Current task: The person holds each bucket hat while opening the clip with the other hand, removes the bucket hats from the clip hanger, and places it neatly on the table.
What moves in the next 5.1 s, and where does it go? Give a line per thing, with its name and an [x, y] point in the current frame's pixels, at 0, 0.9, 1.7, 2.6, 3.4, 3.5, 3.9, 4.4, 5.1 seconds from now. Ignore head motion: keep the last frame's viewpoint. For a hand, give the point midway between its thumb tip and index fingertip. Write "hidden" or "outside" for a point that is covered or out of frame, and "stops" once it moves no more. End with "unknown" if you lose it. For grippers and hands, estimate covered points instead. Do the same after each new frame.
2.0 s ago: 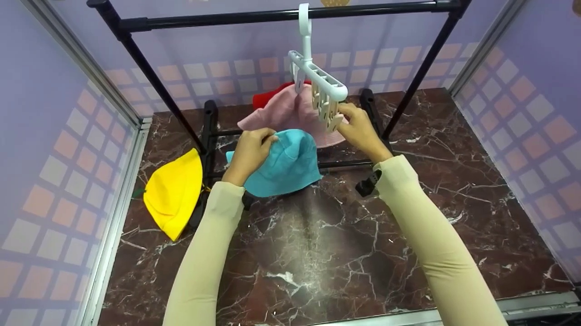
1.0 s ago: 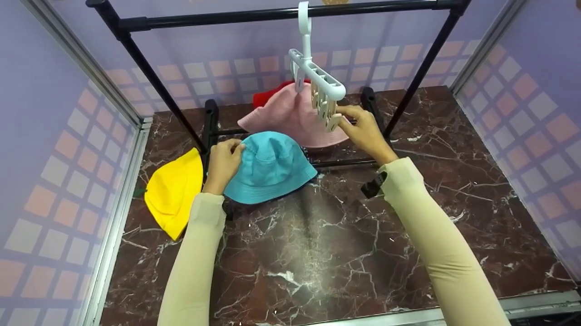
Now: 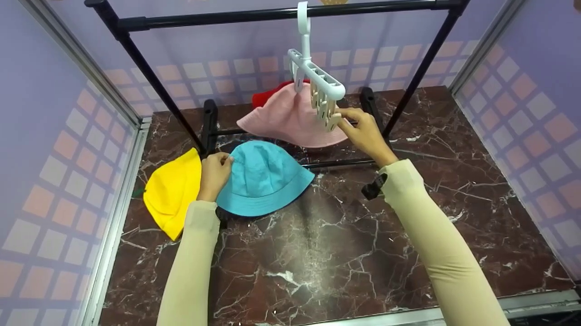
light blue bucket hat: [264, 178] [262, 188] [262, 191] [262, 194] [262, 194] [262, 194] [267, 191] stops
left hand: [230, 154] [226, 164] [226, 171] [226, 173] [225, 176] [224, 175] [223, 162] [235, 138] [246, 117]

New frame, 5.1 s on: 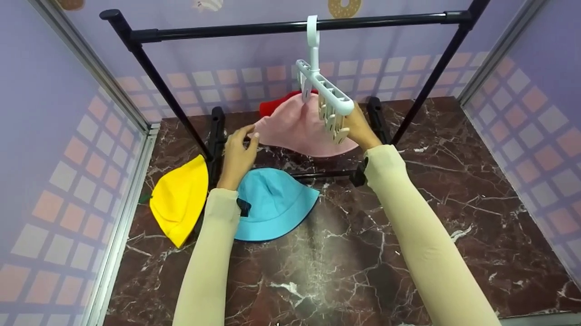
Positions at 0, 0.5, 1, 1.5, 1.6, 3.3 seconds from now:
pink bucket hat: [300, 126] [299, 127] [302, 129] [308, 137] [309, 138] [309, 145]
left hand: [253, 126] [258, 118] [269, 111] [283, 103] [288, 100] [308, 91]

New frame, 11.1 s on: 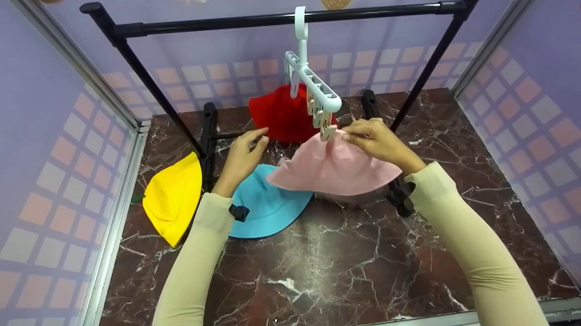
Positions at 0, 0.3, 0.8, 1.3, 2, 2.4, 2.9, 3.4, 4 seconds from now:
pink bucket hat: hidden [343, 171] [351, 187] [356, 199] [361, 192] [360, 190] [359, 189] [359, 191] [362, 194]

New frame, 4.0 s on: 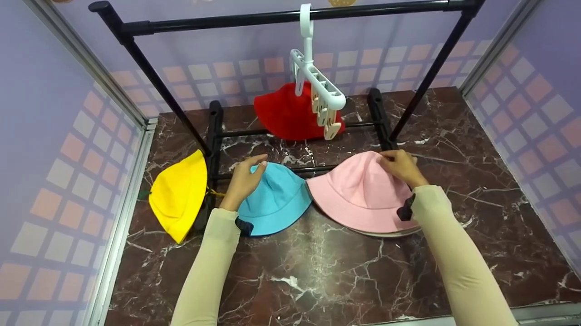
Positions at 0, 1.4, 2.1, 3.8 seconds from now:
left hand: [264, 156] [263, 167] [265, 138] [270, 99]
right hand: [374, 153] [379, 147] [357, 110] [314, 83]

